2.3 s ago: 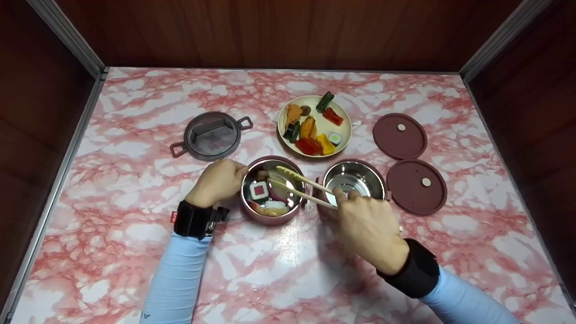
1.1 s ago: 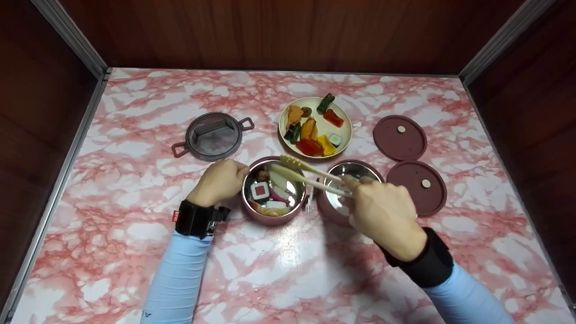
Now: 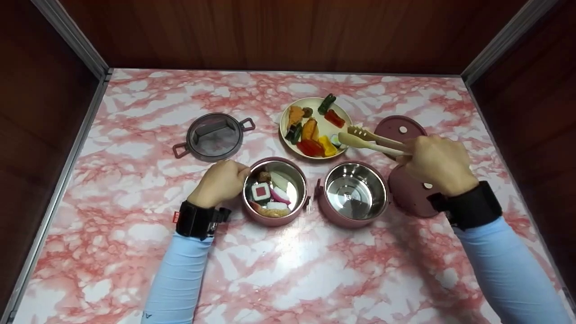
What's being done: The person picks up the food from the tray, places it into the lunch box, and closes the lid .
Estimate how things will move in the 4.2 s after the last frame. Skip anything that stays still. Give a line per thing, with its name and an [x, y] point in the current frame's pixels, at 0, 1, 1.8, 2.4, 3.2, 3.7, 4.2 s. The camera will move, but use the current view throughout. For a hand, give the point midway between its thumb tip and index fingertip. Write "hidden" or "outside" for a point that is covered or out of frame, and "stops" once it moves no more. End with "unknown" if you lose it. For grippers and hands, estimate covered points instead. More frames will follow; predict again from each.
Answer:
cream kitchen tongs: [389, 147] [385, 137] [388, 131] [353, 160] [303, 181] [314, 156] [355, 138]
sushi roll with green center: [336, 141] [336, 141] [338, 137] [295, 173] [293, 191] stops
right hand: [408, 157] [404, 146] [407, 136] [374, 159] [328, 161] [353, 148] [373, 142]

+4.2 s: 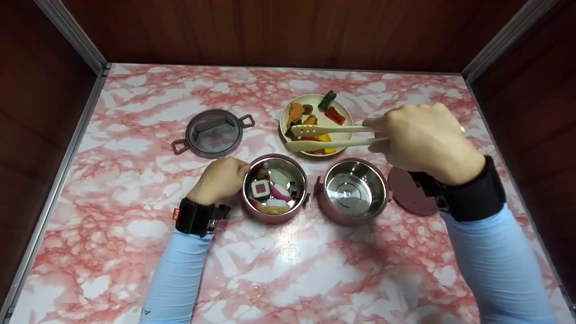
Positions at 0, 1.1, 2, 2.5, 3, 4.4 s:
cream kitchen tongs: [356, 136] [369, 144] [368, 150] [368, 149] [359, 146] [356, 146]
right hand: [374, 140] [380, 147] [381, 155] [383, 153] [377, 155] [378, 148]

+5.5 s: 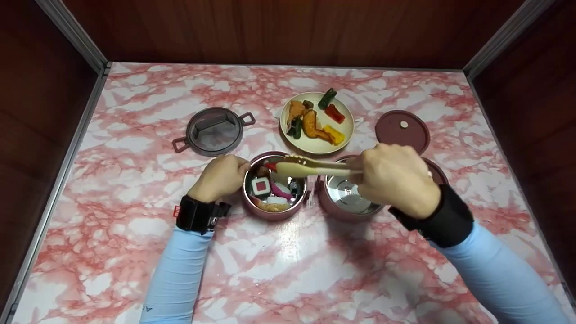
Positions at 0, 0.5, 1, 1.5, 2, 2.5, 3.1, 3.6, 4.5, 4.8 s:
cream kitchen tongs: [340, 169] [335, 173] [338, 171] [339, 167] [373, 141] [389, 144] [376, 147] [379, 143] [326, 182] [319, 190]
yellow pepper piece: [333, 135] [333, 135] [333, 135] [333, 135] [333, 135] [333, 135] [335, 134] [340, 131] [268, 175] [259, 186]
right hand: [362, 177] [352, 183] [354, 180] [354, 176] [389, 150] [405, 155] [395, 156] [400, 152] [348, 185] [339, 196]

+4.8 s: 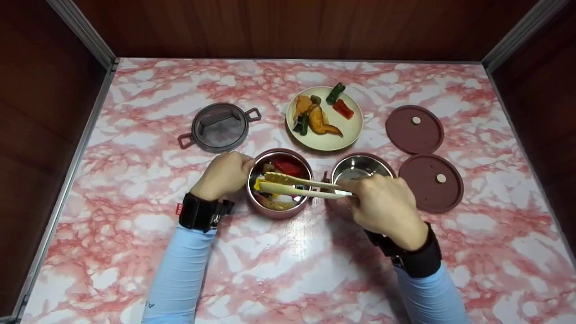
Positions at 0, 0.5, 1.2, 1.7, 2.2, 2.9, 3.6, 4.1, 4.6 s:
cream kitchen tongs: [324, 189] [323, 189] [369, 153] [384, 142] [380, 143] [384, 137] [380, 136] [396, 139] [403, 137]
golden chicken wing: [320, 124] [320, 124] [320, 124] [320, 124] [320, 124] [320, 124] [323, 124] [327, 130] [334, 126]
left hand: [258, 165] [258, 165] [258, 165] [259, 164] [259, 164] [259, 165] [260, 157] [343, 183] [340, 178]
right hand: [345, 196] [345, 196] [388, 158] [400, 147] [395, 147] [400, 144] [400, 143] [416, 146] [423, 139]

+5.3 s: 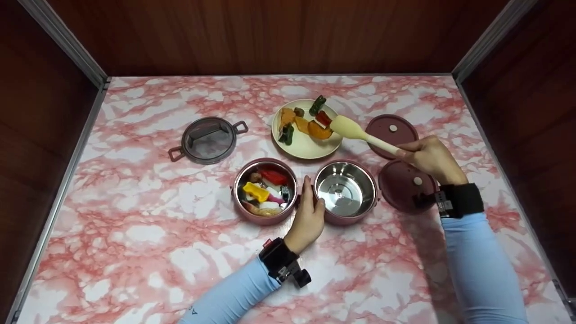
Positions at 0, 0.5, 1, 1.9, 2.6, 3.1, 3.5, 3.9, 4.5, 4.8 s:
cream kitchen tongs: [383, 145] [405, 153] [419, 196] [408, 197] [388, 203] [397, 182] [377, 144] [351, 128] stops
golden chicken wing: [319, 131] [332, 125] [342, 174] [335, 203] stops
right hand: [399, 147] [420, 157] [443, 203] [428, 199] [405, 206] [420, 183] [398, 150] [368, 134] stops

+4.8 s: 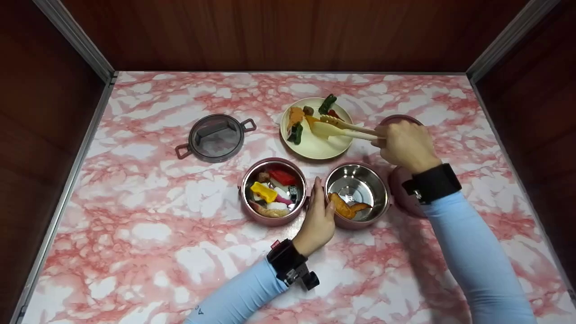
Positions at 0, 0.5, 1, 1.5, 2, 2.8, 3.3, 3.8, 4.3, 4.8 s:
cream kitchen tongs: [360, 131] [379, 139] [418, 170] [419, 202] [406, 200] [402, 196] [413, 192] [410, 161] [373, 132] [344, 123]
orange-yellow wedge slice: [313, 123] [327, 123] [355, 146] [352, 184] [343, 189] [348, 194] stops
right hand: [379, 139] [400, 146] [449, 178] [447, 205] [428, 202] [427, 198] [434, 193] [434, 167] [389, 137] [360, 129]

